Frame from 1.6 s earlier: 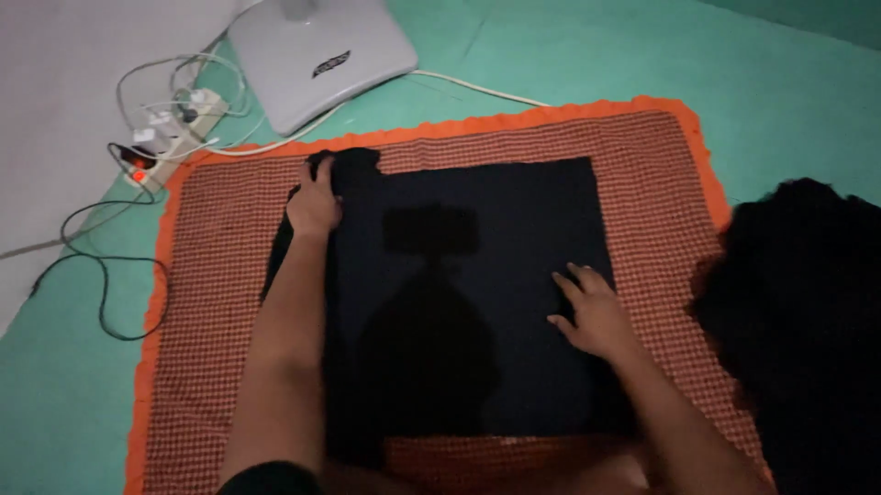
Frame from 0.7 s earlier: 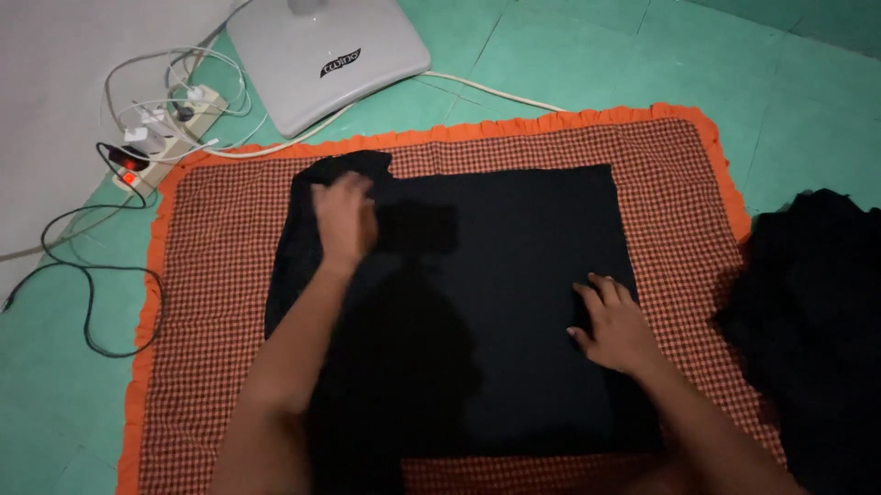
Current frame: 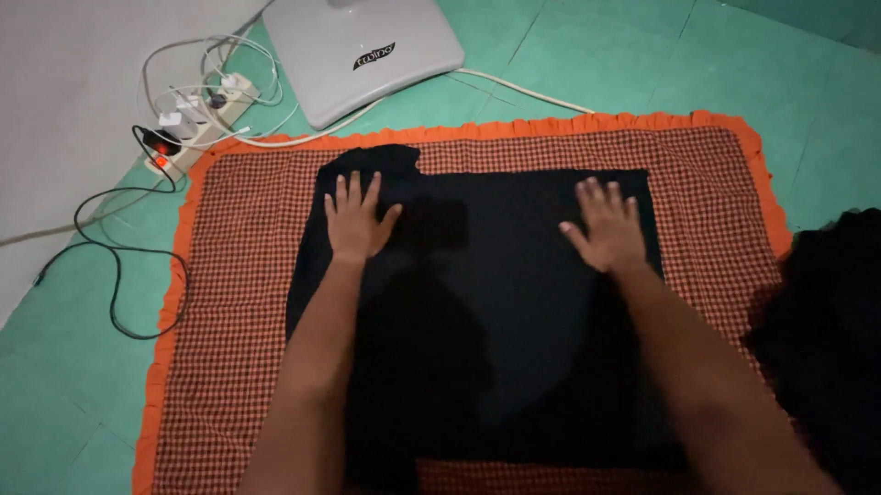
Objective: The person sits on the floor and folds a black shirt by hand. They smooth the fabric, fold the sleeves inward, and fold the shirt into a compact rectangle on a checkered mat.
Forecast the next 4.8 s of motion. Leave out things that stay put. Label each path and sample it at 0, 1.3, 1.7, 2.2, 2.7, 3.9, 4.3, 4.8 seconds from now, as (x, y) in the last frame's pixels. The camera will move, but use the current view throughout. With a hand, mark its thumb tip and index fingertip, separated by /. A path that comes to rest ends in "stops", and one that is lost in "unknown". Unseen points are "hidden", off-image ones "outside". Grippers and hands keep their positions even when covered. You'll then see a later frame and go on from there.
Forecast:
black T-shirt with small yellow logo: (485, 313) (485, 313) (485, 313) (485, 313) (485, 313) (488, 327) (493, 334) (488, 339)
left hand: (400, 208)/(378, 174) (428, 288)/(403, 236) (355, 309)/(317, 268) (398, 411)/(393, 348) (406, 405)/(394, 374) (444, 443)/(433, 452) (453, 469)/(432, 448) (437, 376)/(409, 335)
right hand: (562, 225)/(579, 184) (539, 239)/(558, 197) (632, 274)/(674, 237) (531, 445)/(537, 364) (687, 420)/(682, 370) (645, 466)/(648, 444) (647, 385)/(694, 349) (637, 357)/(686, 331)

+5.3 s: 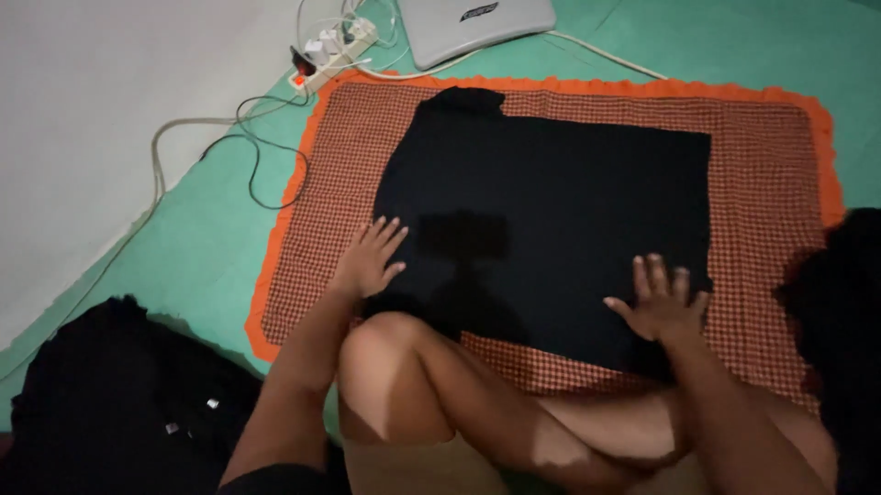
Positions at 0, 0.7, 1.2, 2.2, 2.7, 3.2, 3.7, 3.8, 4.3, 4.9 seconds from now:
black T-shirt with small yellow logo: (540, 237) (540, 237) (538, 235) (537, 225) (538, 218) (545, 225) (547, 237) (546, 244) (543, 228) (535, 225)
left hand: (405, 262)/(407, 230) (421, 316)/(425, 277) (444, 329)/(439, 316) (435, 318)/(437, 304) (432, 305)/(436, 297) (440, 262)/(431, 255) (500, 300)/(476, 277) (483, 306)/(462, 288) (459, 326)/(446, 284) (455, 298)/(444, 295)
right hand: (609, 293)/(642, 260) (612, 337)/(640, 288) (539, 357)/(544, 328) (627, 311)/(626, 318) (654, 307)/(651, 320) (646, 308)/(647, 324) (647, 329)/(651, 329) (645, 332)/(649, 334) (649, 329)/(651, 331) (639, 327)/(636, 317)

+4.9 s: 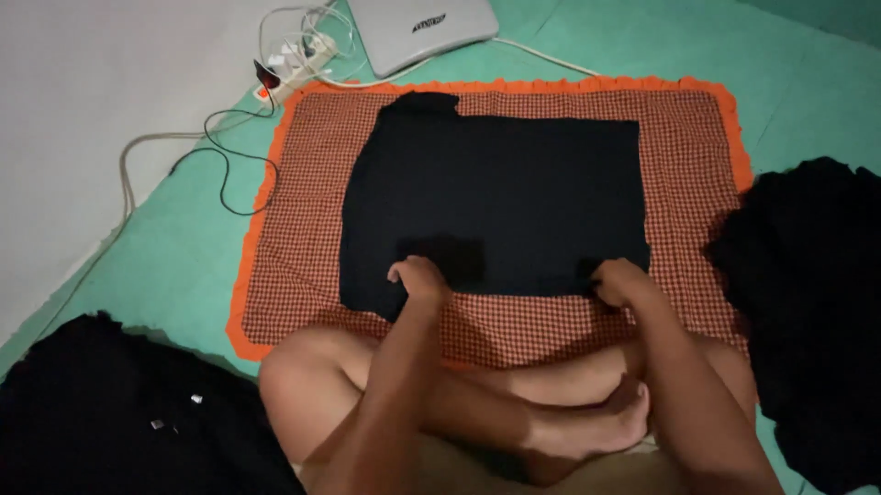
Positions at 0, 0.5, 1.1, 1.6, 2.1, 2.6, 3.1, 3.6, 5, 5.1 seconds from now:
black T-shirt with small yellow logo: (496, 206) (496, 205) (499, 196) (501, 188) stops
left hand: (429, 280)/(419, 279) (402, 282)/(394, 286) (374, 263)/(375, 263) (385, 202)/(380, 194) (385, 180)/(371, 167) (387, 225)/(380, 219) (366, 189)/(364, 187) (458, 227)/(454, 216) (443, 201)/(444, 191) (422, 197)/(423, 189)
right hand: (597, 292)/(594, 285) (607, 296)/(600, 287) (638, 277)/(628, 267) (636, 236)/(632, 226) (631, 219)/(634, 217) (627, 230)/(627, 220) (629, 242)/(629, 224) (631, 251)/(628, 227) (630, 248)/(641, 226) (621, 241)/(629, 217)

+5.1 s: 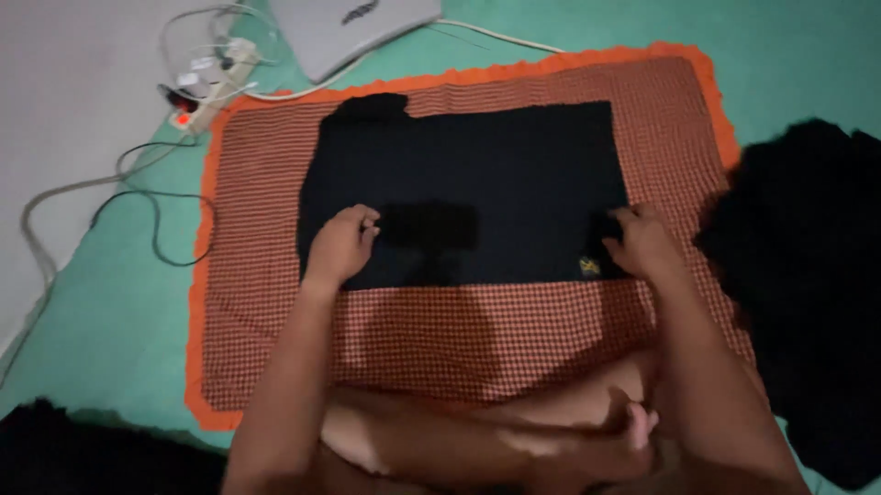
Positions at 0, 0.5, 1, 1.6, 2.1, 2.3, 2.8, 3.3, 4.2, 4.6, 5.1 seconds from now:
left hand: (375, 229)/(376, 219) (301, 283)/(296, 267) (332, 278)/(317, 260) (319, 275)/(314, 263) (320, 272)/(313, 268) (319, 271)/(310, 269) (316, 264)/(311, 262) (307, 256)/(304, 259) (305, 263)/(290, 261) (313, 262)/(296, 264) (332, 243)/(316, 242)
right hand: (604, 242)/(610, 213) (488, 272)/(482, 240) (349, 234)/(351, 195) (350, 208)/(345, 178) (365, 196)/(351, 198) (370, 196)/(367, 188) (344, 189)/(347, 180) (354, 182)/(342, 184) (378, 189)/(341, 176) (383, 185)/(342, 172) (407, 187)/(389, 155)

